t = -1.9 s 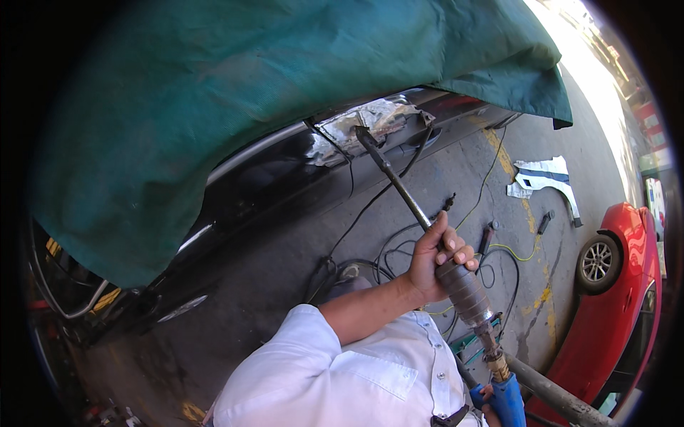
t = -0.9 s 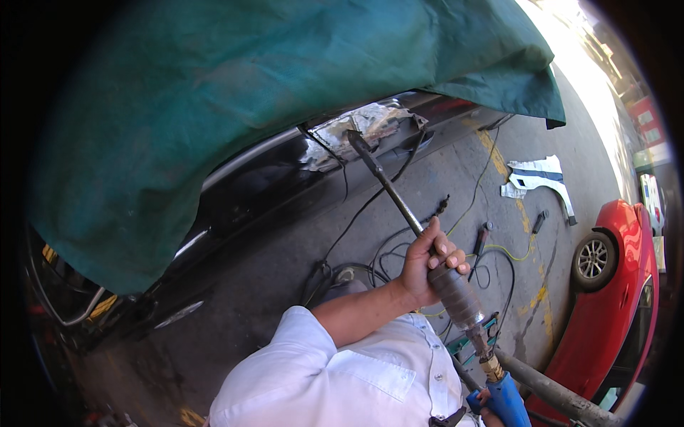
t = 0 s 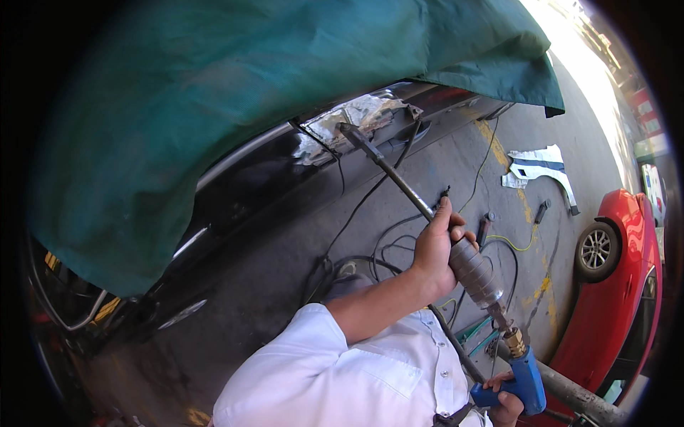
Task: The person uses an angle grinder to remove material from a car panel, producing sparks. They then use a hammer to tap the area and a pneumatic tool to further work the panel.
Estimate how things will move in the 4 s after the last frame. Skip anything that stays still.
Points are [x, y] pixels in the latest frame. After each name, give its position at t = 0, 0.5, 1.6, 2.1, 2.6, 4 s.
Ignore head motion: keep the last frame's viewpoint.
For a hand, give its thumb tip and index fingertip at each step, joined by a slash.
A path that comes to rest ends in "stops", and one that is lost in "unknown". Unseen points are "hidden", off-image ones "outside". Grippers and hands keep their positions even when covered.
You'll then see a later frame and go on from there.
metal slide hammer: [457, 250] [431, 269] [432, 262] [416, 279] [459, 284] hidden
blue spot welding gun: [526, 381] [503, 397] [508, 395] [487, 412] [515, 395] [530, 400]
left hand: [435, 198]/[450, 229] [418, 217]/[420, 253] [413, 208]/[426, 240] [385, 230]/[398, 252] [449, 233]/[457, 272] [318, 177]/[335, 137]
right hand: [499, 393]/[499, 376] [479, 395]/[486, 380] [490, 400]/[496, 382] [482, 416]/[490, 393] [495, 400]/[504, 380] [532, 402]/[528, 405]

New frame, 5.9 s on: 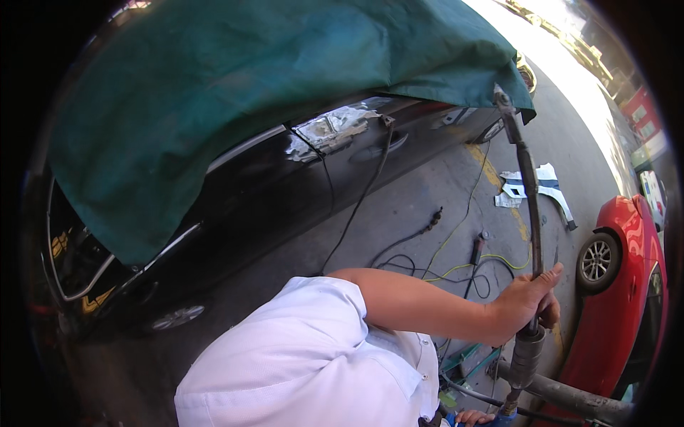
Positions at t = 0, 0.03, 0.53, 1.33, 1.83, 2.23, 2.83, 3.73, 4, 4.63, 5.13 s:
metal slide hammer: [535, 272] [519, 274] [409, 237] [407, 227] [405, 224] [404, 226] [387, 231] [396, 217] [394, 216] [378, 197] [413, 213]
blue spot welding gun: [497, 423] [496, 421] [487, 373] [494, 363] [495, 364] [497, 366] [476, 377] [493, 359] [490, 359] [493, 362] [500, 339]
left hand: [557, 263]/[541, 300] [538, 256]/[525, 293] [400, 199]/[401, 224] [396, 189]/[397, 213] [395, 188]/[396, 210] [395, 189]/[395, 211] [367, 191]/[379, 208] [385, 174]/[391, 200] [383, 173]/[389, 199] [353, 155]/[378, 164] [393, 177]/[403, 194]
right hand: [477, 419]/[488, 406] [477, 415]/[487, 402] [465, 381]/[476, 366] [465, 376]/[474, 358] [465, 380]/[473, 360] [467, 383]/[473, 362] [462, 373]/[471, 362] [467, 368]/[472, 354] [466, 369]/[472, 353] [460, 378]/[471, 354] [478, 365]/[472, 346]

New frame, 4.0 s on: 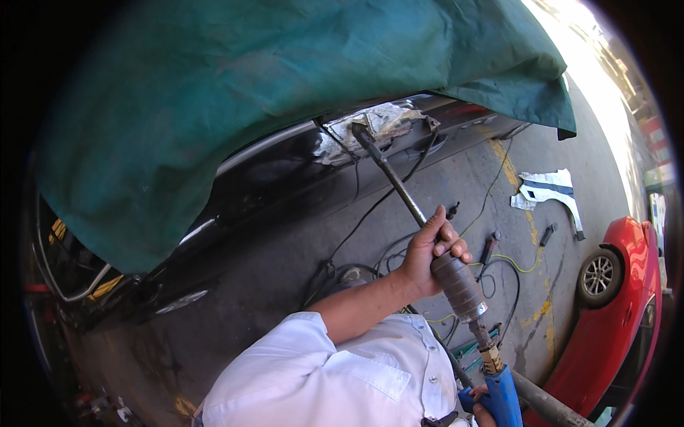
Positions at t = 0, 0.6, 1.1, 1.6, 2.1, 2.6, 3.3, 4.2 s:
metal slide hammer: [442, 258] [427, 232] [457, 249] [440, 302] [493, 273] [488, 293] [448, 277] [445, 269]
blue spot welding gun: [501, 395] [503, 400] [513, 378] [481, 405] [483, 420] [478, 415] [483, 396] [490, 391]
left hand: [436, 205]/[440, 238] [402, 176]/[431, 193] [441, 204]/[450, 226] [441, 243]/[436, 281] [496, 222]/[498, 253] [494, 249]/[490, 279] [445, 234]/[445, 263] [439, 223]/[441, 251]
right hand: [479, 401]/[486, 386] [474, 411]/[486, 389] [490, 400]/[488, 380] [458, 402]/[465, 397] [460, 422]/[469, 406] [458, 418]/[466, 404] [461, 404]/[465, 386] [467, 403]/[474, 382]

